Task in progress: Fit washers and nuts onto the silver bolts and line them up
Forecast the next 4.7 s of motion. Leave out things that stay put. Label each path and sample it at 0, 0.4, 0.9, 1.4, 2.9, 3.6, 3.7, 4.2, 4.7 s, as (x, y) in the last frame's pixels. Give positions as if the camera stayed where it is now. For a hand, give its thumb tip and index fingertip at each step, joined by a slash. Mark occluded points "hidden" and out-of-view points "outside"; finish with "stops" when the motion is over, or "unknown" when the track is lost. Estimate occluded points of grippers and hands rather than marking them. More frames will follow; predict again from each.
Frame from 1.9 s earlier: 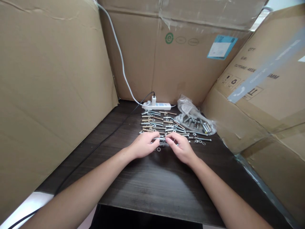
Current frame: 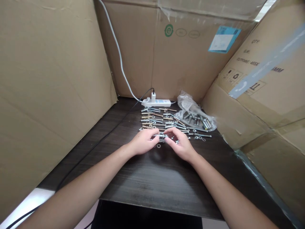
right hand: (166, 139)/(165, 136) (166, 138)/(165, 138) (166, 137)/(166, 140) (166, 137)/(165, 138) (166, 138)/(165, 138) (166, 138)/(165, 138) (166, 139)/(164, 136) (166, 138)/(165, 139) (167, 136)/(168, 143)

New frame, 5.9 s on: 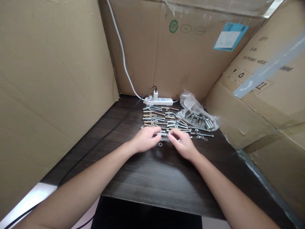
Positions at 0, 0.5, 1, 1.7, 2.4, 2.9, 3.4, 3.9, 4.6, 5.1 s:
silver hex nut: (169, 134) (169, 134) (174, 139) (176, 151) stops
silver expansion sleeve: (163, 134) (163, 134) (159, 129) (162, 132) (163, 136) stops
left hand: (160, 136)/(157, 139) (160, 136)/(157, 139) (155, 129)/(153, 134) (159, 133)/(157, 138) (161, 136)/(158, 140) stops
right hand: (168, 136)/(169, 140) (169, 134)/(169, 140) (173, 139)/(177, 141) (171, 140)/(173, 141) (168, 139)/(166, 137) (168, 140)/(166, 139) (168, 141)/(167, 138) stops

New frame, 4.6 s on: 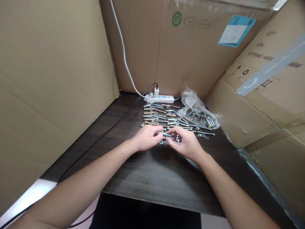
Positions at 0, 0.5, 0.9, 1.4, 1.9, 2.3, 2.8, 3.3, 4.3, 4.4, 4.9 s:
thin split lock washer: (167, 135) (168, 135) (168, 135) (169, 132) (169, 132) (178, 137) (181, 150) (181, 151) (182, 152) (182, 152) (182, 148)
flat silver washer: (166, 134) (166, 134) (166, 134) (166, 132) (166, 131) (167, 132) (168, 134) (168, 135) (179, 130) (182, 144) (184, 148)
left hand: (162, 135)/(157, 139) (161, 135)/(157, 139) (162, 135)/(157, 138) (161, 133)/(158, 137) (160, 131)/(158, 136) (158, 129)/(155, 134) (160, 132)/(157, 136) (162, 135)/(159, 139) (160, 130)/(157, 135) stops
right hand: (168, 139)/(168, 136) (169, 139)/(169, 136) (168, 139)/(168, 135) (169, 137)/(169, 135) (169, 135)/(168, 133) (178, 139)/(178, 140) (182, 151)/(184, 151) (171, 139)/(170, 133) (178, 137)/(177, 133) (182, 145)/(181, 142) (181, 150)/(181, 148)

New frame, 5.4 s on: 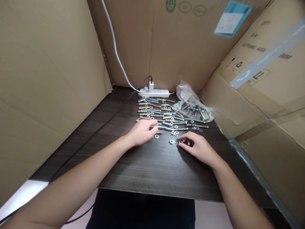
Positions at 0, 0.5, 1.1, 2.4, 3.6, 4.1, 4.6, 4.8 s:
silver anchor bolt: (159, 125) (160, 127) (161, 129) (163, 127) (171, 135) stops
silver expansion sleeve: (159, 125) (160, 127) (162, 130) (174, 129) (182, 136) stops
left hand: (156, 128)/(152, 132) (156, 128)/(152, 133) (159, 133)/(158, 137) (162, 126)/(158, 132) (170, 136)/(165, 136) (172, 135)/(167, 134) (169, 133)/(170, 131) (167, 132)/(168, 131)
right hand: (181, 144)/(179, 141) (192, 185)/(183, 188) (165, 134)/(161, 130) (174, 132)/(174, 129) (187, 137)/(185, 135) (187, 136)/(184, 134) (185, 146)/(175, 143) (182, 149)/(172, 143)

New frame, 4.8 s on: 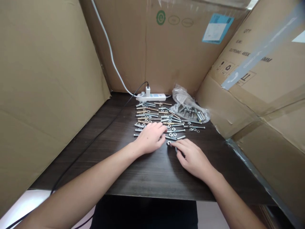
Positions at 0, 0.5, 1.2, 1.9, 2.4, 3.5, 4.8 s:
assembled silver anchor bolt: hidden hidden hidden (195, 112) (167, 126) (163, 126) (164, 127)
left hand: (164, 135)/(166, 134) (162, 135)/(165, 133) (159, 130)/(161, 132) (157, 130)/(158, 133) (160, 126)/(160, 128) (164, 131)/(160, 131) (162, 128)/(159, 134)
right hand: (180, 151)/(170, 145) (178, 149)/(170, 142) (192, 113)/(191, 113) (193, 106)/(193, 113) (172, 122)/(174, 127) (166, 132)/(166, 128) (169, 129)/(168, 130)

